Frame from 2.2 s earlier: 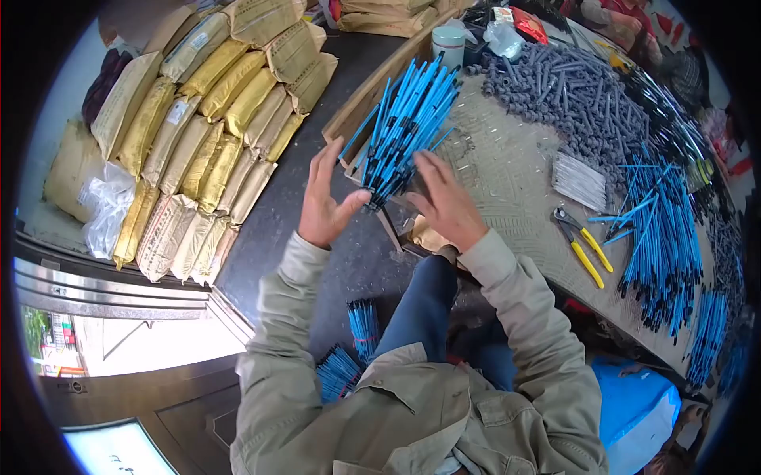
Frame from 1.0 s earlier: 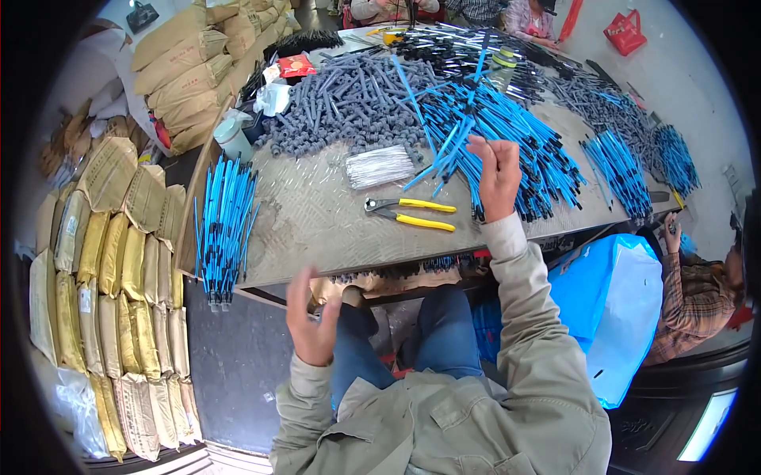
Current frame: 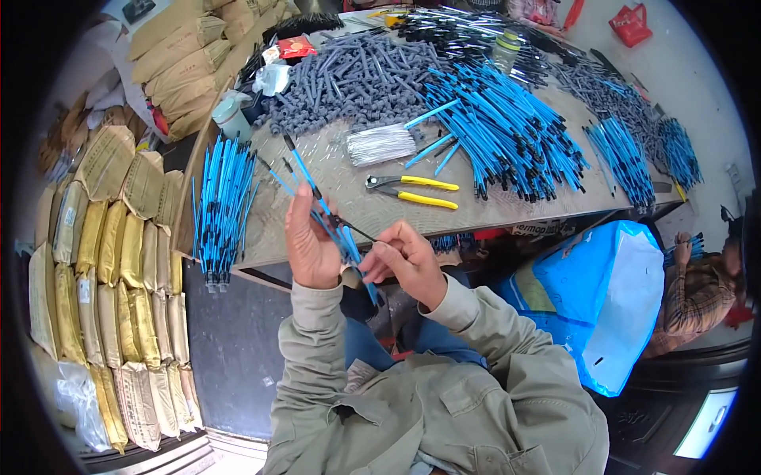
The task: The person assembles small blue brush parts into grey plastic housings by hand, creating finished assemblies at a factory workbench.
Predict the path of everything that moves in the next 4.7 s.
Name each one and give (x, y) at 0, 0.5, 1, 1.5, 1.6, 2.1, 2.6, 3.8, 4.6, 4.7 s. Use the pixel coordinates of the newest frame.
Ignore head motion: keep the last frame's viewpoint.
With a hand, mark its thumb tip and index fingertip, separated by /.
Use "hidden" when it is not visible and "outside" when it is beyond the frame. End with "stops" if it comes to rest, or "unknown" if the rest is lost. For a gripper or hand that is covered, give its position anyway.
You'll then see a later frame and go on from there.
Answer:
bunch of blue ribs with black tips: (333, 226) (329, 258) (337, 257) (357, 252) (353, 258) (320, 276) (336, 272) (351, 278) (338, 258) (338, 257)
left hand: (299, 191)/(307, 197) (298, 220)/(299, 228) (327, 243)/(332, 238) (348, 234)/(348, 223) (339, 237)/(339, 229) (304, 257)/(308, 252) (324, 255)/(340, 244) (344, 257)/(367, 256) (312, 240)/(327, 232) (317, 239)/(335, 236)
right hand: (382, 246)/(381, 247) (478, 86)/(477, 87) (487, 106)/(489, 95) (401, 275)/(402, 258) (394, 283)/(387, 272) (474, 107)/(480, 104) (451, 150)/(453, 138) (514, 133)/(523, 125) (466, 96)/(472, 95) (483, 88)/(494, 88)

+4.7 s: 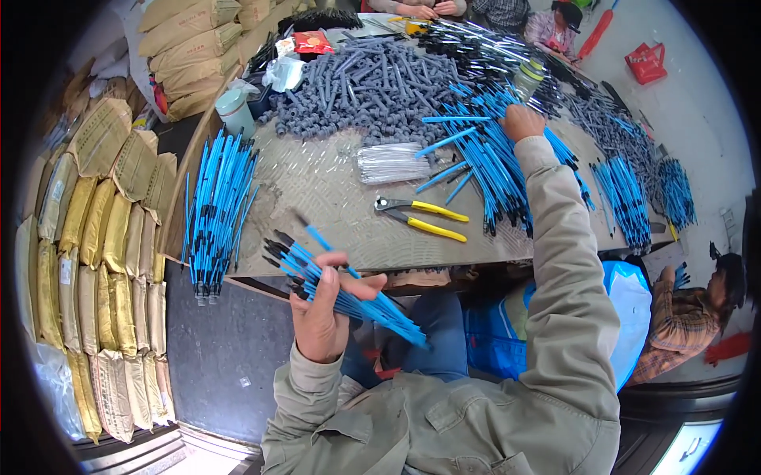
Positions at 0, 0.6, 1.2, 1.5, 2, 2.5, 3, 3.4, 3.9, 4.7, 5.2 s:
bunch of blue ribs with black tips: (345, 291) (354, 282) (360, 282) (346, 279) (356, 299) (353, 287) (370, 284) (333, 318) (371, 318) (352, 300) (389, 382)
left hand: (324, 270)/(343, 267) (349, 251)/(366, 242) (351, 254)/(353, 243) (338, 254)/(336, 236) (355, 289)/(370, 278) (345, 262)/(364, 254) (361, 264)/(372, 248) (338, 322)/(343, 302) (376, 308)/(380, 292) (363, 301)/(362, 282) (420, 398)/(426, 390)
right hand: (499, 114)/(510, 116) (519, 257)/(515, 250) (426, 311)/(426, 305) (447, 248)/(442, 244) (510, 121)/(518, 121) (567, 226)/(555, 230) (425, 304)/(418, 307) (476, 129)/(479, 125) (527, 140)/(522, 140) (407, 319)/(400, 314) (513, 422)/(478, 333)

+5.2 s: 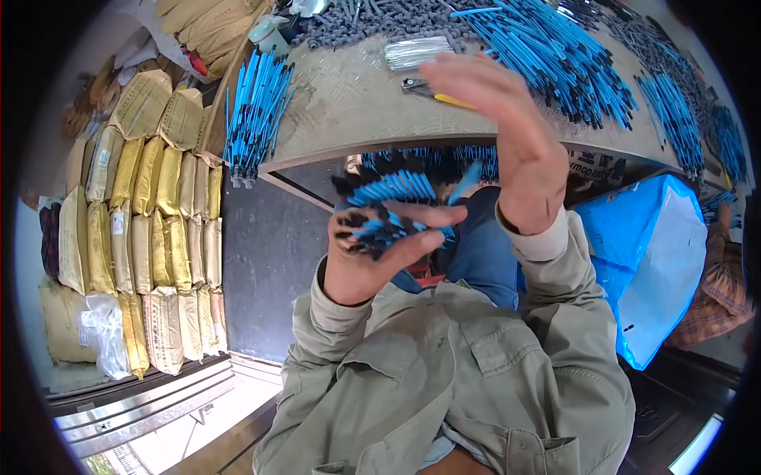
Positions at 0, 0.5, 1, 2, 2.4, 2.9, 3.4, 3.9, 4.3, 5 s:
bunch of blue ribs with black tips: (392, 208) (430, 215) (442, 193) (375, 136) (338, 248) (383, 157) (383, 136) (384, 133) (383, 134) (382, 127)
yellow-handled pliers: (438, 94) (438, 94) (438, 94) (438, 94) (438, 94) (438, 94) (438, 94) (438, 94) (448, 78) (458, 82)
left hand: (431, 238)/(435, 221) (455, 238)/(459, 217) (465, 215)/(467, 201) (412, 127)/(420, 115) (386, 269)/(406, 261) (392, 175)/(407, 156) (400, 150)/(408, 142) (385, 140)/(400, 134) (387, 135)/(402, 127) (391, 136)/(401, 121)
right hand: (530, 236)/(458, 94) (448, 228)/(448, 187) (449, 199)/(446, 180) (444, 191)/(389, 218) (432, 223)/(388, 207) (432, 35)/(415, 43) (416, 51)/(421, 50) (428, 55)/(431, 50) (450, 90)/(447, 77) (432, 112)/(411, 97)

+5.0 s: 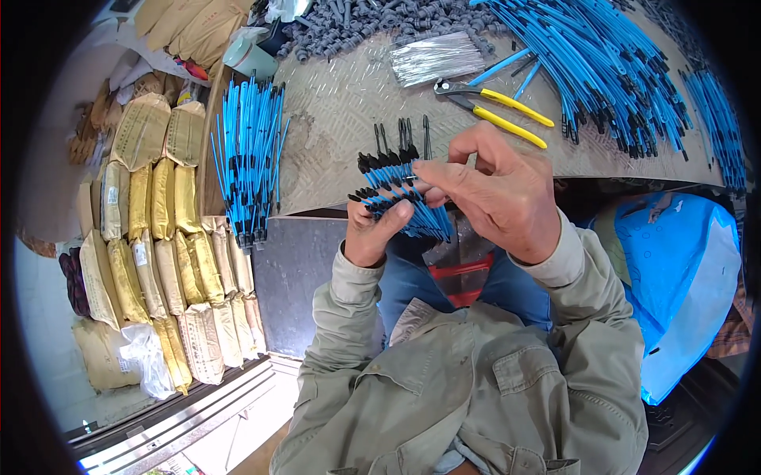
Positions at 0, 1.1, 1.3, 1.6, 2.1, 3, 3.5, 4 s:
thin metal wire: (411, 178) hidden hidden hidden hidden (396, 184) (388, 188) (400, 186)
left hand: (408, 205)/(420, 176) (400, 202)/(407, 183) (399, 202)/(408, 184) (399, 200)/(407, 186) (399, 203)/(410, 189) (364, 203)/(419, 181) (365, 196)/(412, 175) (430, 230)/(431, 191)
right hand: (459, 177)/(431, 165) (441, 185)/(420, 173) (442, 188)/(422, 176) (440, 192)/(421, 176) (433, 189)/(416, 173) (430, 177)/(398, 169) (421, 176)/(393, 168) (421, 59)/(421, 59)

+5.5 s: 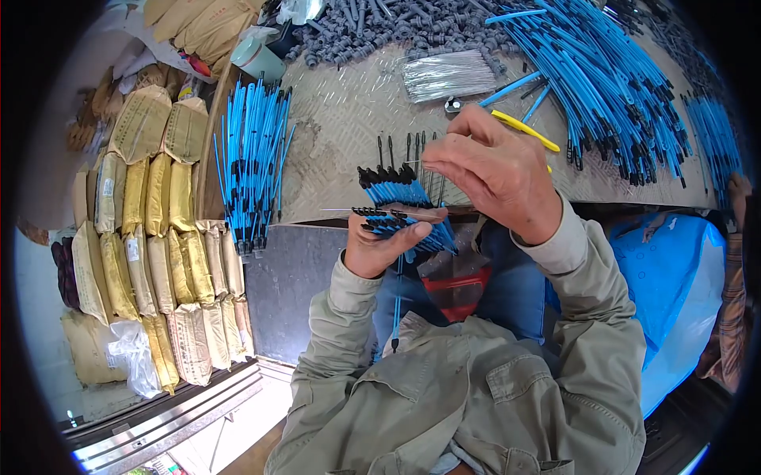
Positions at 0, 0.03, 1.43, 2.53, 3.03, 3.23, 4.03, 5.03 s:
thin metal wire: (363, 210) (362, 210) (374, 206) (369, 208) (374, 212) (374, 213) (380, 217) (382, 223)
thin metal wire: (419, 162) (418, 162) (410, 169) (401, 173) (401, 174) (400, 175) (392, 180) (390, 186)
right hand: (443, 167)/(442, 155) (444, 167)/(443, 155) (426, 174)/(424, 171) (410, 191)/(406, 173) (410, 189)/(420, 177) (413, 188)/(421, 175) (405, 193)/(405, 178) (403, 194)/(405, 178)

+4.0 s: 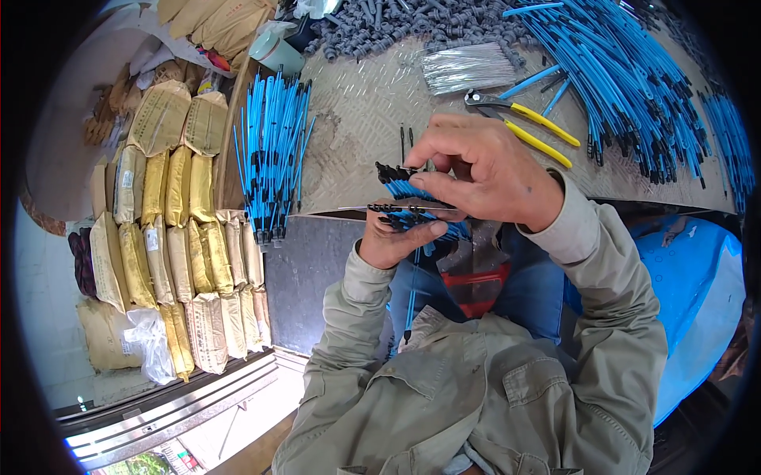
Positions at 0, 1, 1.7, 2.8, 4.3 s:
bunch of blue ribs with black tips: (413, 209) (413, 213) (413, 218) (411, 221) (402, 221)
thin metal wire: (398, 208) (401, 214) (401, 219) (401, 220) (408, 230)
thin metal wire: (410, 170) (408, 176) (399, 176) (393, 188) (388, 197)
left hand: (441, 228)/(448, 210) (444, 233)/(450, 217) (443, 239)/(446, 221) (437, 245)/(433, 221) (438, 246)/(435, 223)
right hand: (424, 184)/(424, 168) (422, 184)/(424, 169) (409, 189)/(410, 168) (401, 197)/(389, 183) (381, 207)/(391, 188)

